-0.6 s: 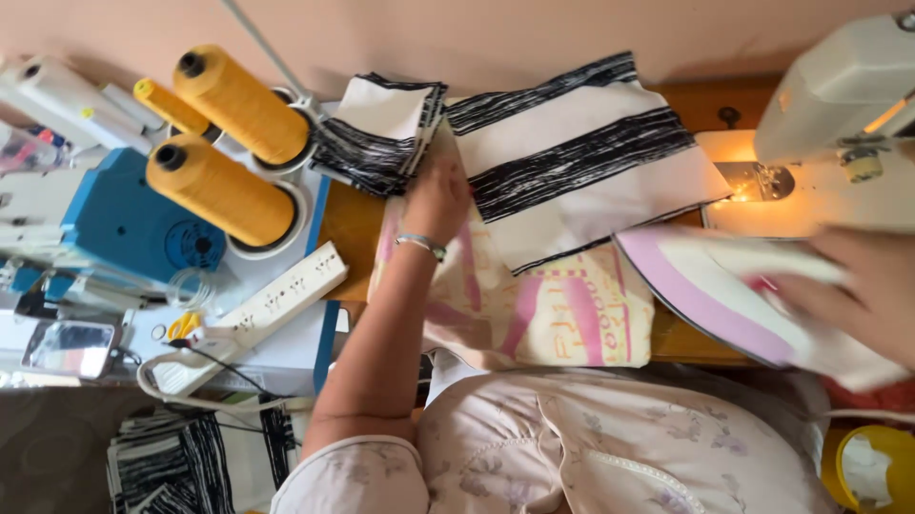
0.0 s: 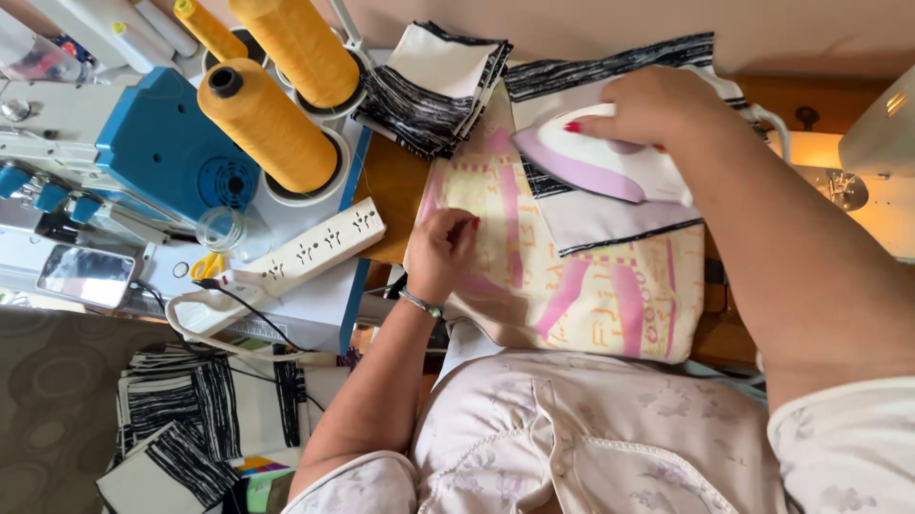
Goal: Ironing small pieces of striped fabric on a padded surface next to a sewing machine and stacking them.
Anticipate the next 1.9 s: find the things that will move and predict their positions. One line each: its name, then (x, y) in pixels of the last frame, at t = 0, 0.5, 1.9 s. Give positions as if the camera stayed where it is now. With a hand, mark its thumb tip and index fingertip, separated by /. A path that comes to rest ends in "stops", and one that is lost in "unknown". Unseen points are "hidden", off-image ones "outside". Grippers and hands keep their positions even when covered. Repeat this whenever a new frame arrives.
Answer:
white and lilac clothes iron: (608, 154) (592, 243) (654, 227)
left hand: (469, 224)/(471, 222) (461, 194)/(460, 190) (462, 197)/(465, 202)
right hand: (573, 125)/(613, 122) (558, 228)/(585, 213) (628, 230)/(666, 207)

